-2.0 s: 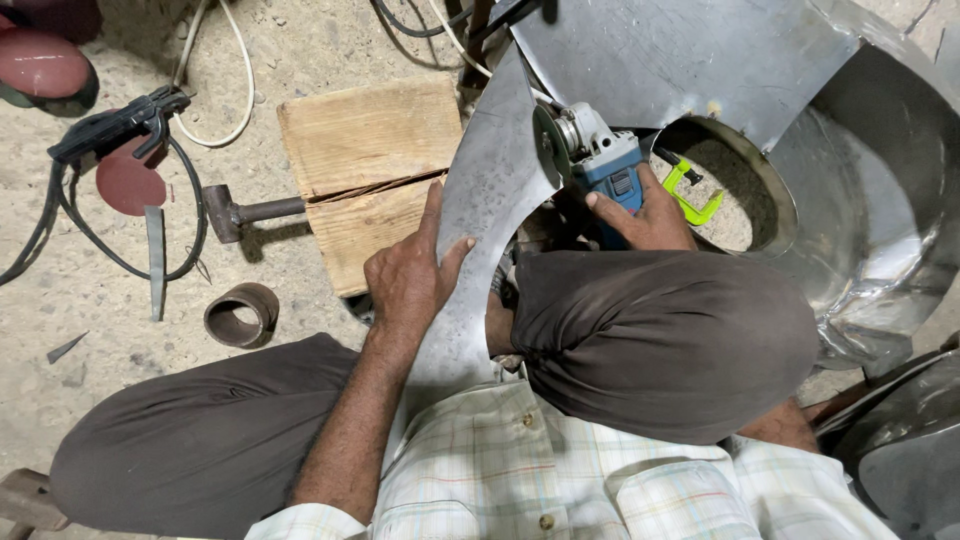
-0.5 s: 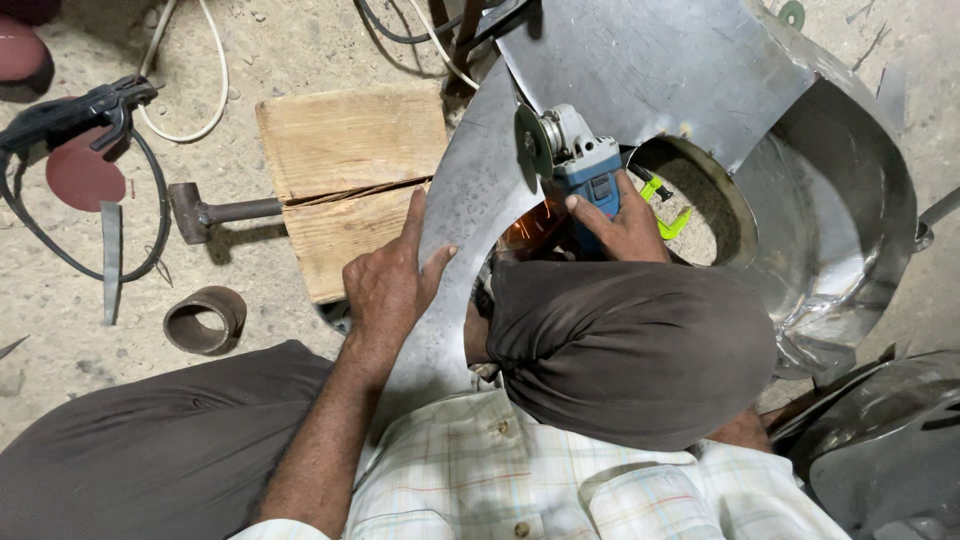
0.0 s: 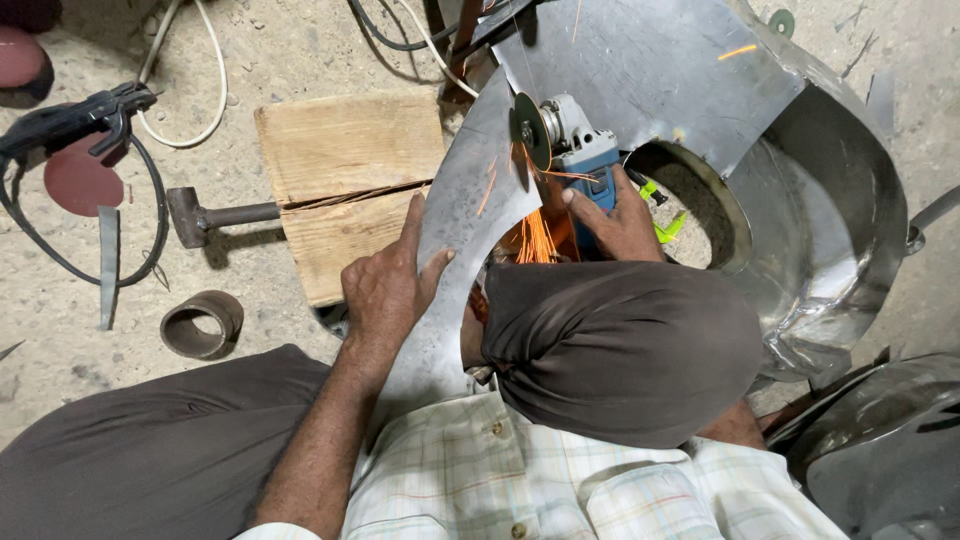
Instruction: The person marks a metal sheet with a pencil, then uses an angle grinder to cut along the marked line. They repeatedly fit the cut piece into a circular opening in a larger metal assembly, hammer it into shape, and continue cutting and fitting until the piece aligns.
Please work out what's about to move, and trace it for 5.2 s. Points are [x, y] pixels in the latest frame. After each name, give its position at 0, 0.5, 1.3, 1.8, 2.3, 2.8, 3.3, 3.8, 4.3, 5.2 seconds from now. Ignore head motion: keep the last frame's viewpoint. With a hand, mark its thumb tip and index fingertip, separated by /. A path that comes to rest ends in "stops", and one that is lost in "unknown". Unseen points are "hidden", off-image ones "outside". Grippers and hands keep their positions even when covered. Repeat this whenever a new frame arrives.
curved metal sheet piece: [454, 251] [457, 247] [457, 247] [457, 248] [458, 248] [457, 246] [447, 246] [437, 252] stops
blue angle grinder: [594, 187] [589, 190] [589, 189] [593, 181] [590, 186] [587, 180] [577, 178] [567, 181] [570, 177] [571, 171]
right hand: [567, 193]/[583, 171] [566, 195]/[580, 172] [566, 196]/[581, 174] [568, 188]/[583, 166] [566, 194]/[587, 176] [561, 188]/[582, 166] [552, 191]/[572, 168] stops

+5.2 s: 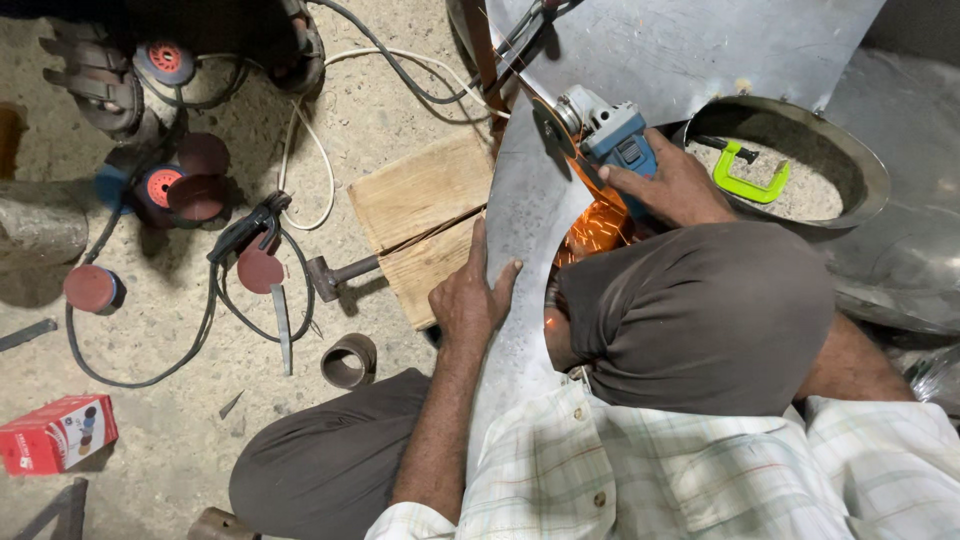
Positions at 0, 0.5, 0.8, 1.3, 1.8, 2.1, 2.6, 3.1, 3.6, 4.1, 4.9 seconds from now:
blue angle grinder: [630, 153] [631, 151] [629, 157] [626, 150] [623, 148] [620, 148] [620, 148] [618, 146] [618, 138] [625, 142] [657, 182]
right hand: [607, 177]/[629, 148] [607, 175]/[632, 145] [606, 179]/[630, 152] [602, 173]/[624, 137] [600, 173]/[626, 141] [598, 173]/[620, 142] [597, 172]/[619, 144] [592, 169]/[616, 136] [592, 159]/[616, 128] [601, 167]/[626, 135] [638, 205]/[649, 170]

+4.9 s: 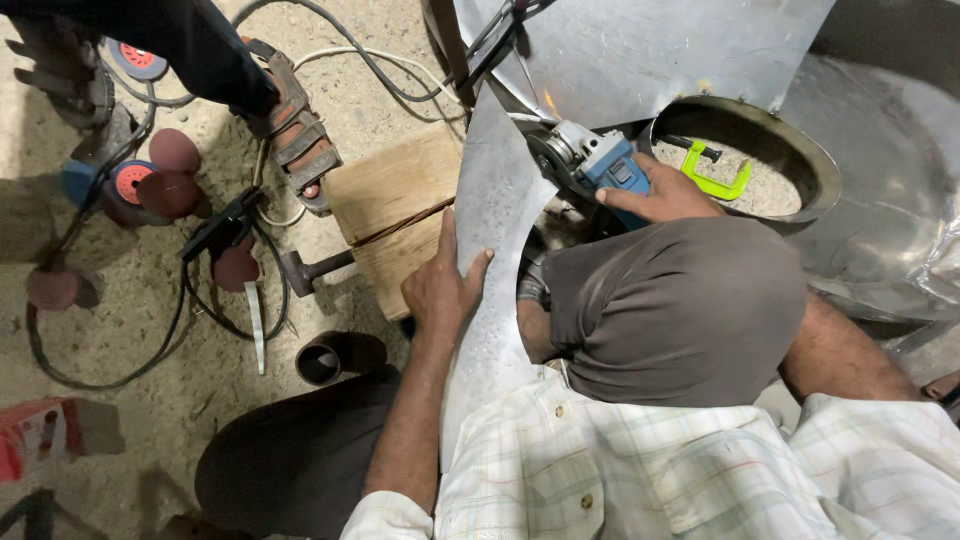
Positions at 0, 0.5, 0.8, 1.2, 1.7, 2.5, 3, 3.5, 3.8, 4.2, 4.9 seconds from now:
curved metal sheet piece: [490, 255] [428, 190] [426, 215] [415, 215] [407, 222] [400, 235] [401, 233] [404, 226] [399, 228] [403, 227] [413, 222]
blue angle grinder: [622, 177] [708, 134] [741, 126] [714, 147] [654, 157] [593, 111] [533, 79] [526, 69] [615, 105] [748, 166] [904, 337]
left hand: [490, 261]/[442, 217] [423, 207]/[431, 146] [482, 216]/[472, 160] [454, 226]/[455, 191] [451, 237]/[453, 196] [450, 233]/[459, 197] [447, 229]/[461, 192] [448, 228]/[460, 191] [447, 230]/[460, 192] [441, 236]/[450, 198] [437, 254]/[452, 211]
right hand: [604, 198]/[615, 167] [684, 153]/[691, 135] [713, 141]/[731, 122] [685, 180]/[722, 116] [644, 186]/[659, 115] [596, 156]/[594, 72] [541, 120]/[529, 45] [535, 108]/[529, 39] [615, 143]/[626, 70] [720, 164]/[730, 146] [905, 334]/[867, 323]

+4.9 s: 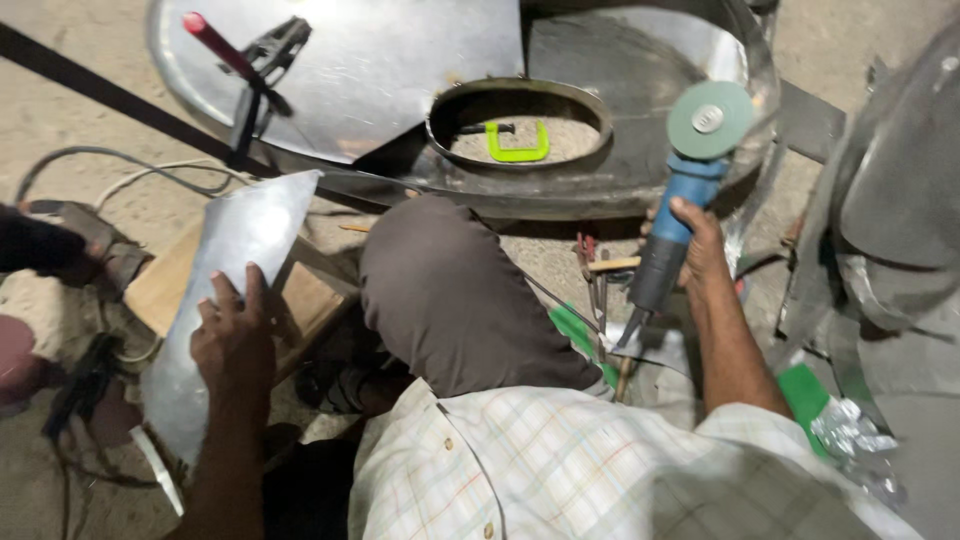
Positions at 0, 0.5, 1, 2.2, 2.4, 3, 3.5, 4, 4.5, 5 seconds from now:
curved metal sheet piece: [218, 293] [128, 287] outside [75, 341] [46, 364] outside outside [0, 377] [306, 216] [481, 176]
blue angle grinder: [682, 202] outside outside [365, 30] [366, 38] [245, 124] [180, 308] [187, 340] [169, 335] [169, 335]
left hand: [263, 312]/[252, 267] [134, 323]/[111, 297] outside [31, 417]/outside [10, 438]/outside outside outside outside [212, 205]/[236, 230] [456, 184]/[462, 176]
right hand: [676, 200]/[659, 205] outside outside [347, 52]/outside [371, 80]/[370, 25] [297, 168]/[238, 109] [213, 342]/[172, 300] [190, 389]/[153, 312] [491, 160]/[443, 188] [498, 170]/[508, 155]

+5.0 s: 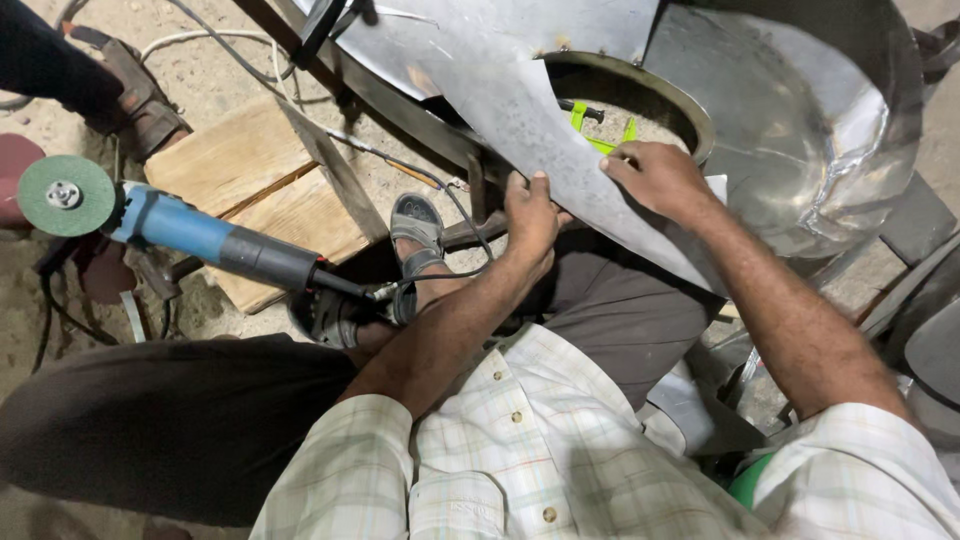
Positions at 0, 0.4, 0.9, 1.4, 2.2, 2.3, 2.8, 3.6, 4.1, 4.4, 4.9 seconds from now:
curved metal sheet piece: [570, 162] [819, 162] [856, 226] [826, 283] [585, 193] [579, 185] [564, 166] [558, 168] [559, 168] [558, 172] [565, 176]
small hammer with wooden handle: [477, 195] [482, 181] [481, 191] [473, 171] [390, 200] [391, 191] stops
left hand: [541, 162]/[549, 155] [516, 215]/[509, 207] [498, 182]/[491, 162] [488, 175]/[470, 148] [433, 227]/[420, 217] [461, 184]/[450, 190] [469, 152]/[468, 166] [464, 147]/[461, 158] [462, 154]/[462, 163] [461, 154]/[463, 164] [457, 162]/[462, 175]
right hand: [592, 162]/[607, 148] [879, 151]/[902, 157] [934, 230]/[946, 239] [868, 290]/[872, 303] [600, 168]/[610, 162] [589, 164]/[599, 160] [591, 155]/[595, 155] [585, 160]/[592, 161] [584, 163]/[589, 164] [584, 164]/[589, 165] [604, 189]/[592, 162]

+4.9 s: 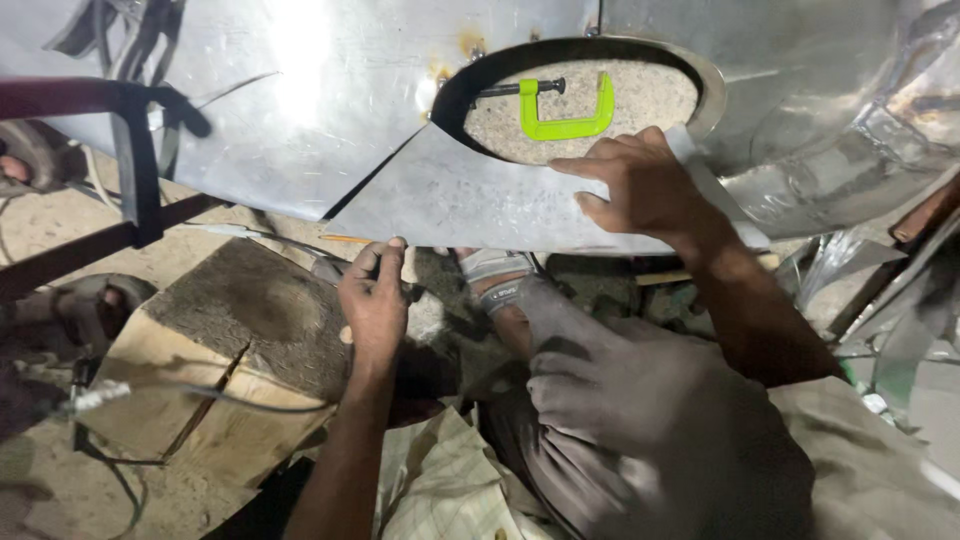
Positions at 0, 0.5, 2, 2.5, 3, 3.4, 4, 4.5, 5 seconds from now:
curved metal sheet piece: [533, 207] [523, 206] [532, 204] [534, 202] [535, 202] [529, 206] [538, 200] [534, 205] [553, 198]
right hand: [587, 201]/[564, 167] [572, 205]/[554, 169] [575, 201]/[561, 165] [575, 202]/[558, 164] [578, 202]/[565, 167] [581, 202]/[562, 167] [585, 193]/[570, 165] [582, 200]/[570, 167] [607, 166]/[601, 145]

